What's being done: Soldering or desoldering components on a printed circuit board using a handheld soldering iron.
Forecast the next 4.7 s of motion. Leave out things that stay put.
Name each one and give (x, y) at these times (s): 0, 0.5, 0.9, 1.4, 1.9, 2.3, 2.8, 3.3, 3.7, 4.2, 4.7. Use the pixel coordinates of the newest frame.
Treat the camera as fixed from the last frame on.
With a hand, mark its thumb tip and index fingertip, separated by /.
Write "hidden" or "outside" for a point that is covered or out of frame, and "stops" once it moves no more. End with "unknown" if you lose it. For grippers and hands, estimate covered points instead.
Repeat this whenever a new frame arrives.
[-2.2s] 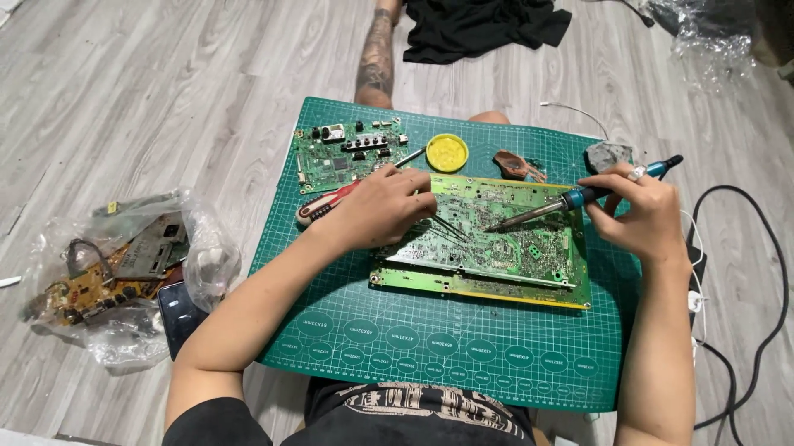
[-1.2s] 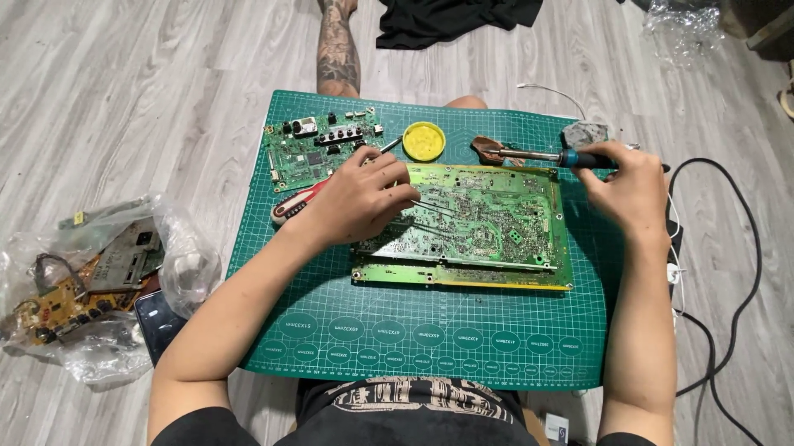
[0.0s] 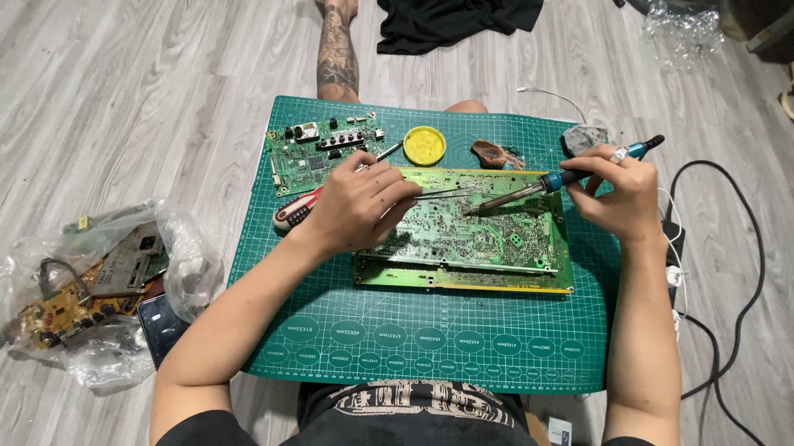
metal tweezers: (423, 195) (420, 192) (423, 194) (424, 195) (423, 205) (422, 201) (420, 205) (413, 191) (413, 184) (407, 190) (403, 196)
left hand: (416, 195)/(416, 190) (413, 193)/(414, 189) (415, 195)/(413, 190) (415, 194)/(414, 192) (415, 205)/(413, 197) (410, 202)/(411, 195) (412, 203)/(405, 198) (411, 194)/(403, 187) (394, 186)/(417, 169) (398, 186)/(409, 158) (407, 191)/(412, 169)

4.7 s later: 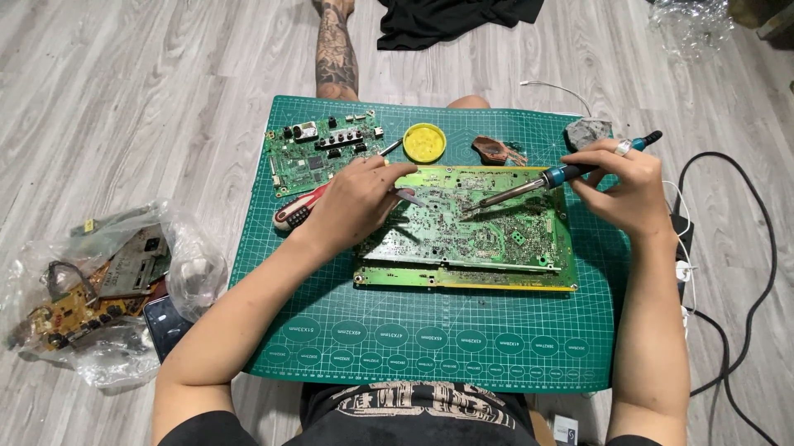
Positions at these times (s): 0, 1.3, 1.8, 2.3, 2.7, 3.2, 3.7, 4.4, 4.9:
metal tweezers: (402, 195) (406, 196) (409, 195) (412, 195) (414, 192) (415, 191) (387, 169) (410, 193) (418, 201)
left hand: (406, 190)/(410, 167) (401, 192)/(405, 182) (401, 191)/(399, 189) (404, 193)/(402, 192) (406, 194)/(405, 189) (406, 194)/(406, 188) (380, 170)/(379, 163) (406, 189)/(396, 186) (402, 193)/(404, 191)

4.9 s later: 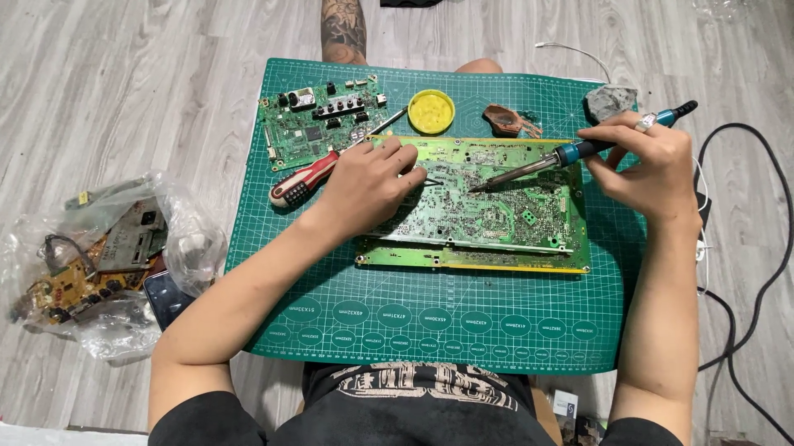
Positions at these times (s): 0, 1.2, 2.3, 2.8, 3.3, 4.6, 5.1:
blue-handled soldering iron: (578, 151) (580, 149) (582, 148) (582, 145) (584, 152) (596, 147) (591, 148)
metal tweezers: (424, 181) (406, 177) hidden hidden (435, 218) (423, 190) (424, 203)
left hand: (408, 172)/(410, 170) (400, 174)/(405, 169) (426, 207)/(433, 206) (428, 215)/(428, 212) (424, 204)/(432, 202) (426, 176)/(424, 167) (429, 192)/(427, 182)
right hand: (595, 160)/(583, 131) (601, 158)/(588, 129) (599, 158)/(589, 128) (599, 154)/(589, 126) (602, 160)/(590, 133) (613, 147)/(601, 131) (607, 153)/(596, 129)

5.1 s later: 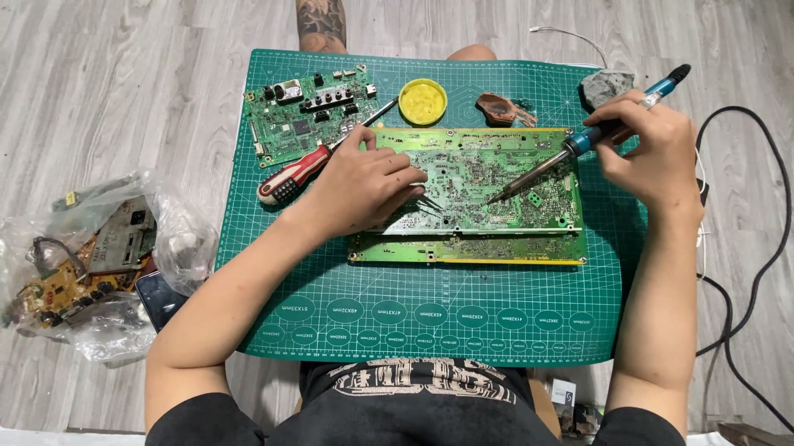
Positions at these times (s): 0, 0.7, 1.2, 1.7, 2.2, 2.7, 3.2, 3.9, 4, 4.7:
metal tweezers: (418, 197) (429, 210) (429, 216) (431, 216) (426, 211) (423, 215) (429, 218) (429, 210) stops
left hand: (422, 186)/(420, 176) (417, 193)/(418, 192) (417, 200)/(422, 197) (421, 200)/(417, 200) (412, 193)/(417, 192) (408, 203)/(412, 200) (425, 203)/(419, 203) (422, 201)/(415, 197) (423, 203)/(416, 199) (436, 221)/(421, 191)
right hand: (604, 143)/(592, 117) (620, 138)/(605, 114) (611, 141)/(596, 117) (616, 145)/(599, 120) (608, 146)/(593, 121) stops

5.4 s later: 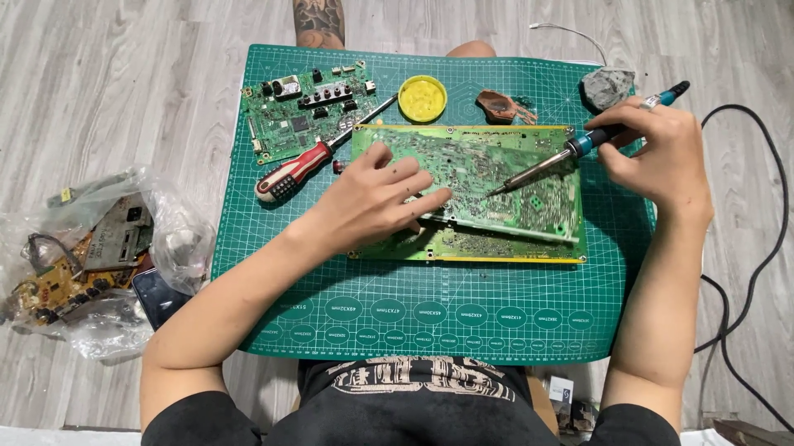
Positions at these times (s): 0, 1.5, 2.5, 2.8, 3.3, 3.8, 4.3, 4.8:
blue-handled soldering iron: (588, 140) (587, 142) (581, 128) (579, 128) (583, 126) (586, 125) (585, 126) (593, 122)
metal tweezers: (418, 197) (375, 169) (385, 166) (384, 167) (384, 166) (384, 166) (381, 176) (385, 186)
large green circuit board with silver edge: (471, 186) (471, 184) (466, 164) (465, 162) (465, 161) (467, 161) (465, 168) (472, 188)
left hand: (425, 201)/(444, 185) (390, 221)/(407, 92) (399, 222)/(406, 92) (399, 222)/(409, 93) (399, 220)/(409, 97) (398, 221)/(410, 101) (399, 220)/(407, 110) (402, 234)/(418, 121)
right hand: (611, 145)/(594, 123) (612, 148)/(594, 125) (604, 137)/(592, 108) (601, 130)/(587, 109) (607, 127)/(592, 107) (607, 126)/(595, 106) (604, 118)/(600, 104) (622, 106)/(609, 93)

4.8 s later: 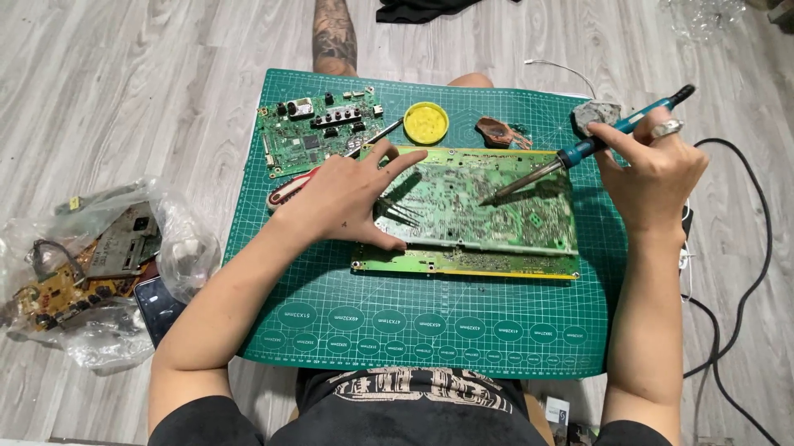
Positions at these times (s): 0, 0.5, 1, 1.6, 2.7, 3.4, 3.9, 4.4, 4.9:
blue-handled soldering iron: (582, 149) (575, 141) (585, 130) (578, 168) (571, 170) (563, 173) (567, 168) stops
metal tweezers: (387, 203) (389, 203) (383, 200) (382, 193) (416, 186) stops
left hand: (403, 250)/(420, 144) (407, 252)/(416, 143) (396, 248)/(408, 143) (408, 224)/(405, 151) (408, 182)/(406, 183) (405, 180)/(416, 181) (403, 180)/(408, 184) (401, 182)/(406, 185) (399, 185)/(407, 188)
right hand: (609, 134)/(596, 122) (590, 148)/(593, 112) (600, 124)/(634, 122) (587, 142)/(594, 160) (557, 148)/(565, 163) (554, 153)/(561, 166) (560, 148)/(570, 162) (551, 149)/(561, 164) (549, 146)/(559, 162)

